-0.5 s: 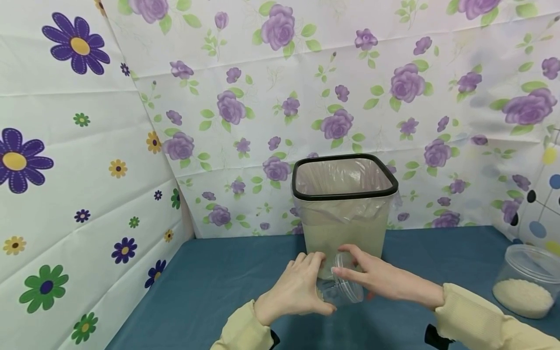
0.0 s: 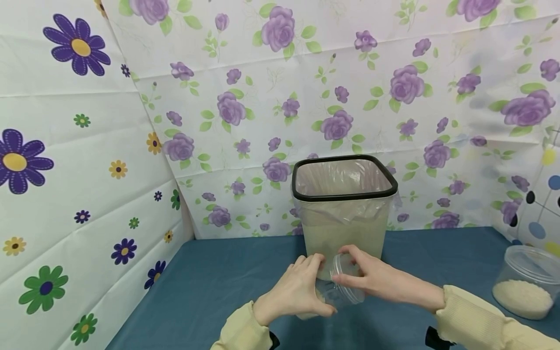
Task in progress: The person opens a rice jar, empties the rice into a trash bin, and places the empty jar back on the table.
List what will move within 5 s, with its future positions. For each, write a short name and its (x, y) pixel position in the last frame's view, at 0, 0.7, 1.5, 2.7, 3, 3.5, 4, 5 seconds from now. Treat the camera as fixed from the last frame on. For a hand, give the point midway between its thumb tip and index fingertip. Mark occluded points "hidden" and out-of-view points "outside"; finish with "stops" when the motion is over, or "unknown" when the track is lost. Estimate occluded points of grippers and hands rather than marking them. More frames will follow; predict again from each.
small clear plastic rice jar: (322, 290) (319, 293) (313, 290) (311, 289) (312, 289) (311, 287) (309, 287) (307, 279)
clear round plastic jar lid: (349, 278) (348, 277) (362, 271) (386, 278) (395, 286) (407, 293) (417, 297) (425, 295)
left hand: (328, 281) (326, 284) (315, 282) (311, 281) (312, 281) (312, 281) (310, 278) (306, 268)
right hand: (332, 260) (331, 263) (344, 257) (365, 267) (372, 278) (383, 287) (393, 290) (401, 289)

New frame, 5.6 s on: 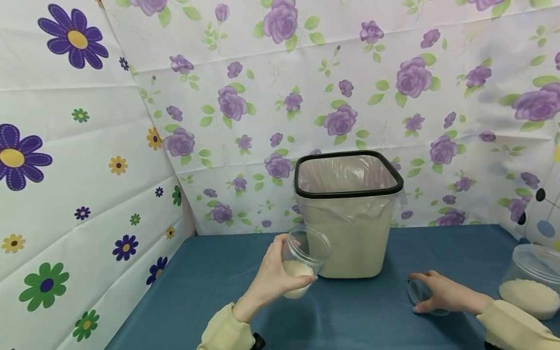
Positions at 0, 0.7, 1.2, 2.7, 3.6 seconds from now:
small clear plastic rice jar: (302, 262) (291, 248) (280, 243) (269, 234) (265, 226)
left hand: (302, 256) (290, 242) (279, 237) (267, 225) (264, 217)
right hand: (406, 288) (405, 289) (403, 274) (405, 180) (391, 166)

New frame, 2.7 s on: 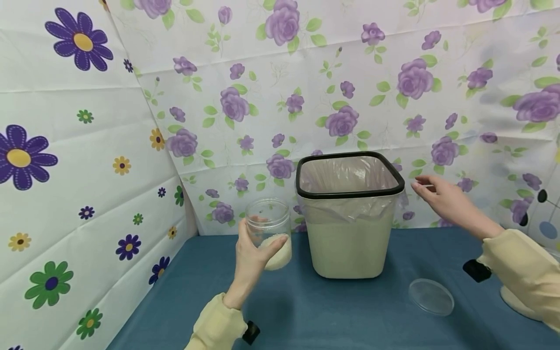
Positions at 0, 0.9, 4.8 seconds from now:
small clear plastic rice jar: (270, 234) (266, 226) (288, 160)
left hand: (269, 225) (266, 217) (285, 163)
right hand: (406, 180) (392, 166) unknown

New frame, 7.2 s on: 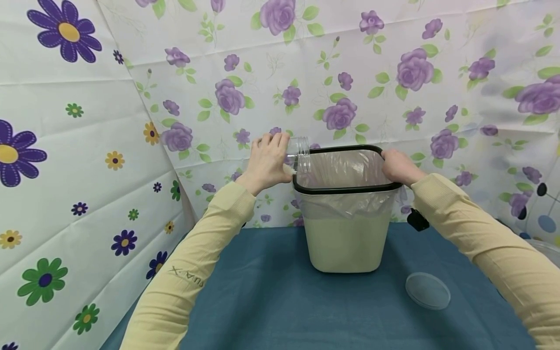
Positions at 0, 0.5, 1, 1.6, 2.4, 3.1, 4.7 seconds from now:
small clear plastic rice jar: (285, 156) (287, 155) (289, 154) (291, 154) (293, 154) (295, 153) (302, 142)
left hand: (287, 159) (288, 158) (291, 158) (293, 159) (294, 158) (294, 156) (310, 147)

